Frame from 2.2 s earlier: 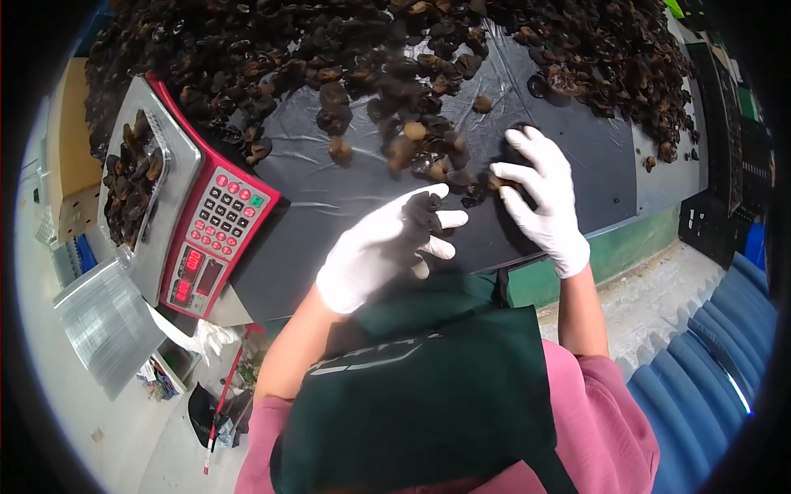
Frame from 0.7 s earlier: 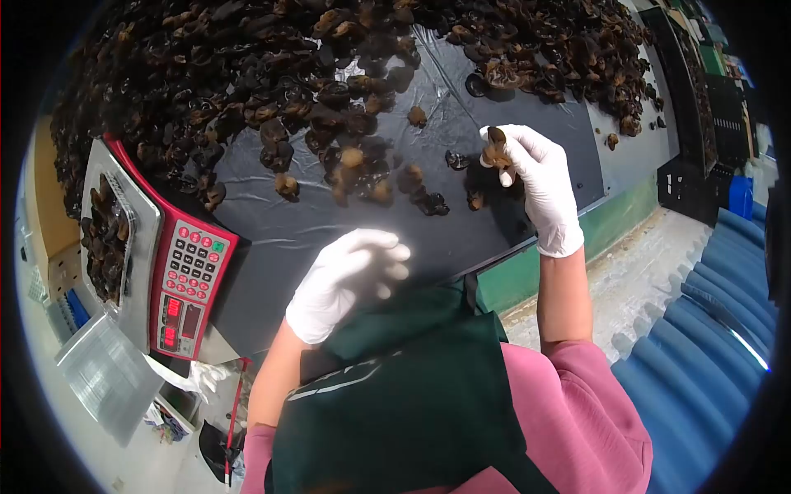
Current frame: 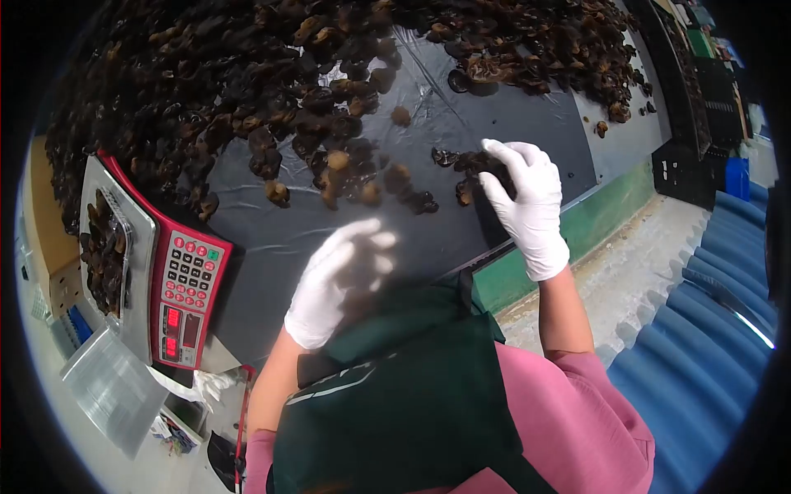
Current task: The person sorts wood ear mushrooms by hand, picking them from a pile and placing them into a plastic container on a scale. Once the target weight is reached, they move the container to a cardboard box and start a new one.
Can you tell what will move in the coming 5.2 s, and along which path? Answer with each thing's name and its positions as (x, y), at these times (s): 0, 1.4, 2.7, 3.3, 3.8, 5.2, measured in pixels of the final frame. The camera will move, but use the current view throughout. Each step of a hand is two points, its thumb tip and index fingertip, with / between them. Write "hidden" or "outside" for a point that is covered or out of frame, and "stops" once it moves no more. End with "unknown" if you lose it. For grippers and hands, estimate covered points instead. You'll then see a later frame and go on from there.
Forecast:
handful of wood ear mushrooms: (361, 269) (322, 276) (305, 289) (293, 290) (278, 285) (216, 301)
left hand: (347, 241)/(373, 224) (299, 247)/(332, 231) (278, 256)/(320, 242) (280, 257)/(312, 245) (257, 257)/(288, 242) (191, 272)/(203, 249)
right hand: (489, 172)/(491, 148) (359, 164)/(342, 148) (304, 196)/(284, 161) (398, 165)/(388, 140) (361, 175)/(349, 161) (208, 266)/(182, 242)

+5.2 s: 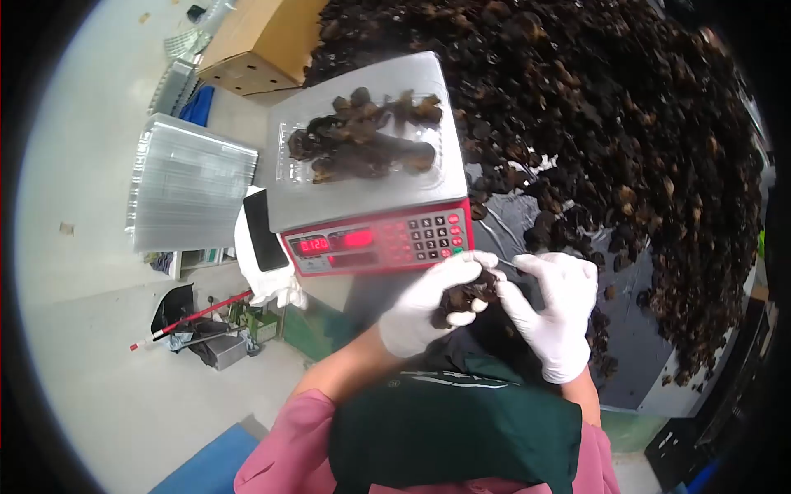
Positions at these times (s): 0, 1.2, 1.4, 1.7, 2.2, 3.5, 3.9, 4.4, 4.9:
handful of wood ear mushrooms: hidden hidden hidden hidden hidden (568, 286) (543, 296) (489, 290) (410, 254)
left hand: (471, 263)/(490, 259) (242, 169)/(242, 153) (260, 181)/(257, 161) (336, 145)/(324, 99) (337, 201)/(323, 157) (371, 238)/(374, 199) (515, 316)/(531, 280) (474, 299)/(496, 260) (384, 273)/(370, 226)
right hand: (506, 286)/(524, 264) (542, 289)/(541, 283) (535, 286)/(535, 277) (596, 255)/(598, 245) (536, 260)/(540, 222) (578, 297)/(585, 283) (553, 328)/(558, 319) (563, 300)/(568, 280) (544, 285)/(546, 261)

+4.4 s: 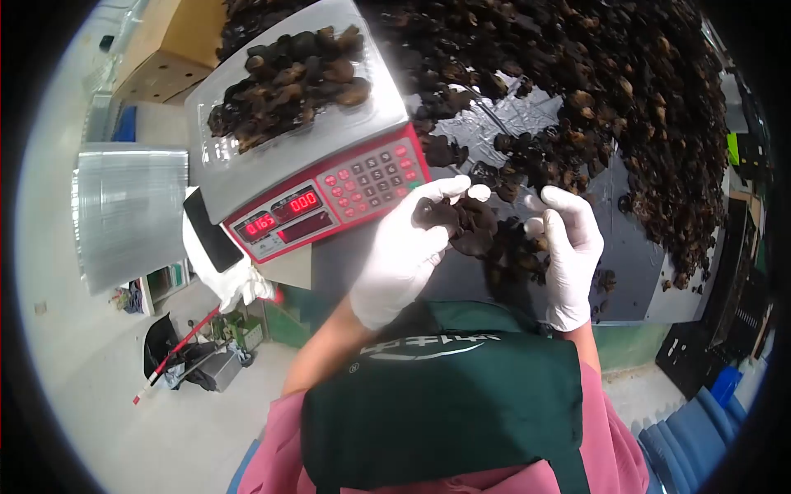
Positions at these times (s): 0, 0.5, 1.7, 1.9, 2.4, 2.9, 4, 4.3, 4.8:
clear plastic container of mushrooms: (288, 91) (288, 91) (288, 91) (288, 91) (296, 90) (228, 28) outside stops
handful of wood ear mushrooms: (460, 222) (363, 203) hidden hidden hidden hidden hidden hidden hidden
left hand: (446, 230)/(460, 181) (336, 228)/(305, 176) (180, 181)/(167, 166) (179, 186)/(171, 170) (204, 149)/(213, 154) (132, 113)/(143, 106) (91, 289)/(89, 284) (88, 271)/(90, 274) (230, 186)/(226, 160)
right hand: (546, 212)/(546, 189) (520, 201)/(515, 175) (499, 192)/(489, 171) (498, 173)/(485, 153) (353, 71)/(372, 82) outside outside (691, 235)/(683, 215) (642, 297)/(644, 281)

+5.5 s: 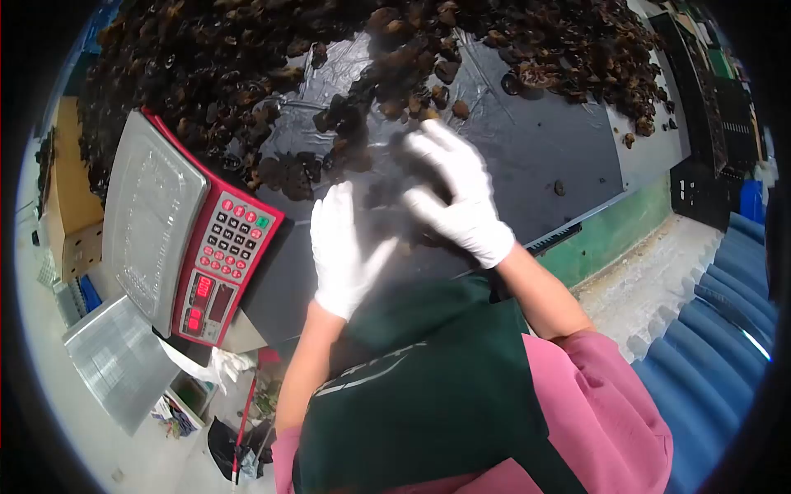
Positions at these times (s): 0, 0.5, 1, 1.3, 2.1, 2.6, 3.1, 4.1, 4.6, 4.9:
handful of wood ear mushrooms: hidden hidden hidden hidden hidden hidden (350, 205) (350, 205) (357, 221) (357, 227)
left hand: (386, 240)/(350, 188) (338, 272)/(317, 228) (340, 237)/(337, 204) (320, 244)/(314, 212) (321, 253)/(299, 221) (322, 252)/(300, 220) (322, 251)/(301, 220) (356, 223)/(333, 189) (355, 230)/(360, 215) (353, 239)/(366, 221)
right hand: (409, 201)/(410, 144) (435, 204)/(435, 195) (590, 229)/(594, 218) (425, 283)/(402, 256) (425, 94)/(424, 58) (504, 117)/(523, 76) (456, 219)/(440, 187) (481, 190)/(470, 178) (413, 167)/(402, 157) (372, 114)/(375, 98)

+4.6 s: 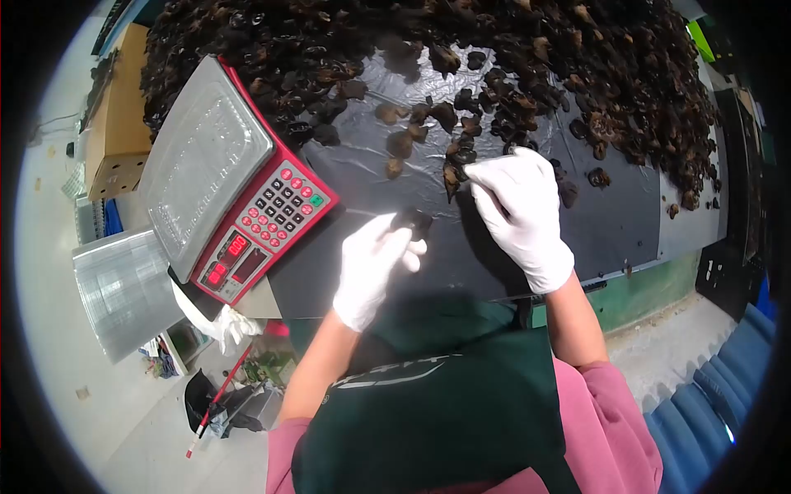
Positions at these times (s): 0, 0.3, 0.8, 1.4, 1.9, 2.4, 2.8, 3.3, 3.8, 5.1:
handful of wood ear mushrooms: (412, 225) (411, 231) (403, 203) (370, 233) (364, 232) (362, 251) (361, 243) (355, 247) (361, 240) (369, 245)
left hand: (407, 233)/(414, 220) (405, 241)/(419, 227) (396, 203)/(419, 185) (390, 232)/(408, 225) (369, 205)/(388, 201) (372, 230)/(389, 227) (368, 220)/(386, 216) (353, 214)/(382, 228) (378, 259)/(386, 204) (358, 223)/(382, 223)
right hand: (479, 188)/(473, 176) (449, 126)/(456, 112) (433, 212)/(416, 200) (329, 113)/(312, 96) (359, 104)/(354, 114) (325, 133)/(327, 128) (335, 116)/(339, 116) (324, 147)/(308, 137) (371, 133)/(361, 124) (402, 72)/(396, 58)

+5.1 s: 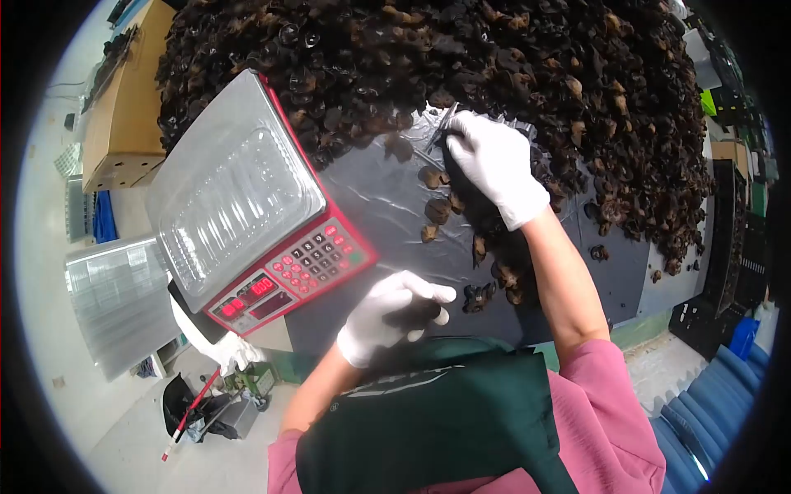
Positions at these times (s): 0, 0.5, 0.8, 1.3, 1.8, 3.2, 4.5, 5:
handful of wood ear mushrooms: (414, 314) (428, 311) (416, 309) (397, 312) (405, 329) (435, 331) (466, 337) (447, 325)
brown wood ear mushroom: hidden (474, 141) (499, 178) hidden hidden hidden hidden hidden
left hand: (405, 292)/(425, 293) (410, 295)/(445, 282) (410, 298)/(433, 280) (383, 287)/(404, 286) (394, 308)/(412, 301) (420, 296)/(454, 298) (479, 313)/(491, 310) (448, 298)/(466, 294)
right hand: (454, 140)/(450, 123) (490, 149)/(495, 130) (512, 188)/(514, 172) (560, 280)/(559, 270) (450, 211)/(458, 207) (468, 329)/(457, 316) (605, 263)/(585, 235) (527, 284)/(521, 278)

